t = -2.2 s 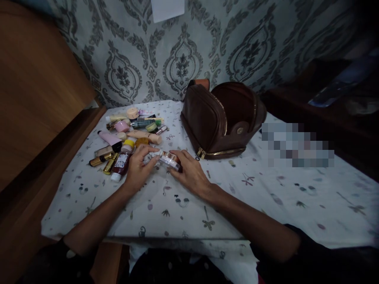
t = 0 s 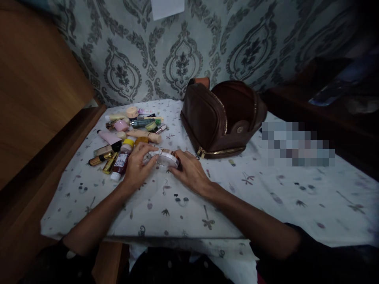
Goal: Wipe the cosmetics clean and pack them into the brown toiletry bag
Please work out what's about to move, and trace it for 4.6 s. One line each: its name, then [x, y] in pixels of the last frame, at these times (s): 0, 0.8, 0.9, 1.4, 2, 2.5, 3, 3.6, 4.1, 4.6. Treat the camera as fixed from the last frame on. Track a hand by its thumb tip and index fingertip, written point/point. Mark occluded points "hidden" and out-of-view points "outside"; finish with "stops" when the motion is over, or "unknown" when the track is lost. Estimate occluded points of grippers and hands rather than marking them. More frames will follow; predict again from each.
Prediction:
small white wipe: [155, 154] [155, 155] [155, 155] [159, 159] [156, 156] [156, 156] [160, 159] [158, 156] [158, 156] [163, 160]
left hand: [157, 154]/[159, 151] [158, 155]/[160, 152] [157, 155]/[159, 152] [161, 159]/[164, 156] [158, 157]/[161, 153] [159, 157]/[162, 153] [160, 159]/[164, 155] [159, 156]/[162, 153] [159, 156]/[162, 153] [163, 161]/[168, 157]
right hand: [171, 166]/[170, 160] [171, 169]/[167, 158] [171, 168]/[168, 161] [171, 167]/[165, 154] [170, 166]/[166, 156] [170, 168]/[163, 154] [168, 167]/[166, 158] [169, 167]/[164, 154] stops

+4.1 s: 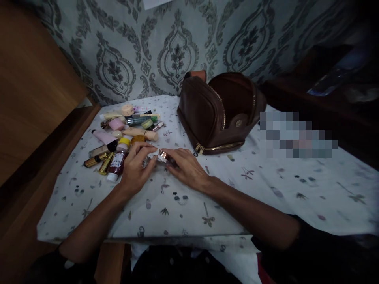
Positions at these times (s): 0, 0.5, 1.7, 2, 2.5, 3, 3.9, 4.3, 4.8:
round pink compact with clear lid: [164, 156] [167, 158] [166, 159] [171, 156] [174, 154] [173, 164] [166, 168] [168, 170] [167, 164]
small white wipe: [154, 155] [160, 159] [165, 167] [169, 168] [162, 175] [166, 174] [152, 165] [157, 176] [149, 167]
left hand: [155, 155]/[159, 151] [160, 160]/[165, 156] [163, 167]/[172, 162] [165, 174]/[178, 171] [162, 176]/[167, 175] [167, 175]/[173, 172] [154, 165]/[156, 164] [159, 176]/[160, 173] [155, 167]/[155, 165]
right hand: [166, 166]/[159, 151] [163, 166]/[159, 151] [164, 171]/[155, 147] [164, 170]/[164, 145] [175, 173]/[171, 144] [176, 185]/[164, 152] [161, 183]/[162, 164] [162, 187]/[159, 160] [167, 176]/[161, 152]

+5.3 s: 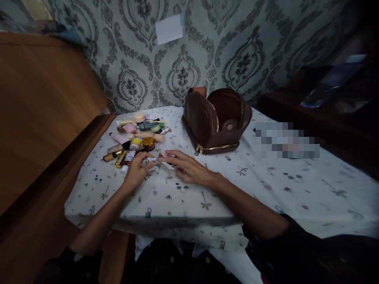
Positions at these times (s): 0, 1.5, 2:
small white wipe: [150, 160] [166, 168] [157, 155]
left hand: [153, 161]/[154, 159] [168, 167]/[172, 171] [160, 156]/[163, 155]
right hand: [177, 169]/[160, 158] [167, 177]/[169, 140] [167, 177]/[169, 140]

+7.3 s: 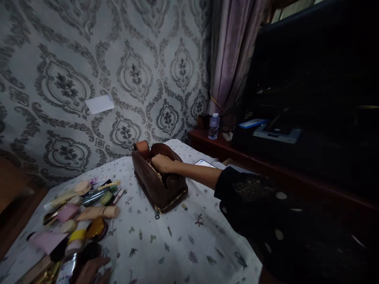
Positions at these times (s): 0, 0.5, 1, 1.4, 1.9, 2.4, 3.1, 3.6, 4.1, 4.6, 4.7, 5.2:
small white wipe: hidden hidden hidden hidden [23, 280] outside [16, 262] outside [83, 258] [92, 258] [92, 259] [97, 274]
square gold compact with black center: [52, 216] [52, 216] [52, 216] [52, 216] [52, 216] [52, 216] [46, 214] [96, 250] [116, 262] [118, 261] [118, 261] [124, 246]

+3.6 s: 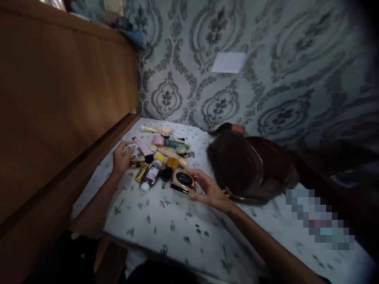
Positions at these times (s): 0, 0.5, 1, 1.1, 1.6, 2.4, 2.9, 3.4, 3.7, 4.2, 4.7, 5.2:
small white wipe: [130, 148] [174, 178] [176, 182] [175, 182] [176, 193] [179, 194] [182, 201] [182, 199] [181, 196] [188, 206] [188, 188] [212, 200]
square gold compact with black center: [184, 181] [187, 197] [191, 199] [191, 199] [195, 193] [196, 200] [196, 195] [198, 195] [199, 197] [197, 197] [198, 199] [204, 203]
left hand: [135, 147]/[135, 145] [178, 178]/[179, 174] [179, 183]/[181, 179] [178, 183]/[180, 179] [180, 193]/[181, 190] [183, 194]/[181, 190] [187, 202]/[184, 197] [186, 200]/[183, 195] [184, 197]/[181, 192] [192, 209]/[189, 203] [194, 188]/[192, 185] [215, 200]/[218, 203]
right hand: [186, 192]/[183, 171] [188, 214]/[188, 186] [191, 216]/[192, 193] [191, 215]/[193, 191] [194, 206]/[195, 187] [193, 216]/[192, 190] [191, 208]/[198, 184] [199, 214]/[199, 187] [200, 214]/[200, 188] [197, 212]/[202, 189] [207, 214]/[204, 196] [207, 215]/[206, 193]

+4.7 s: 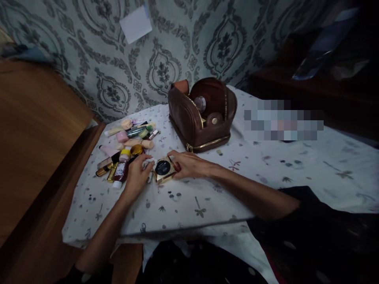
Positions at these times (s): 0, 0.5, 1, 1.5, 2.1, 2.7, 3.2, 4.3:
small white wipe: [149, 164] [169, 162] [167, 150] [175, 167] [146, 164] [164, 182] [155, 166] [146, 171]
left hand: [153, 161]/[153, 159] [171, 161]/[177, 162] [166, 153]/[170, 150] [172, 165]/[179, 168] [149, 163]/[151, 160] [161, 183]/[168, 180] [155, 165]/[160, 164] [146, 173]/[149, 168]
right hand: [174, 177]/[168, 162] [174, 177]/[168, 159] [174, 177]/[164, 148] [174, 176]/[165, 138] [174, 177]/[163, 141] [171, 179]/[161, 145] [168, 182]/[158, 146] [166, 186]/[158, 158]

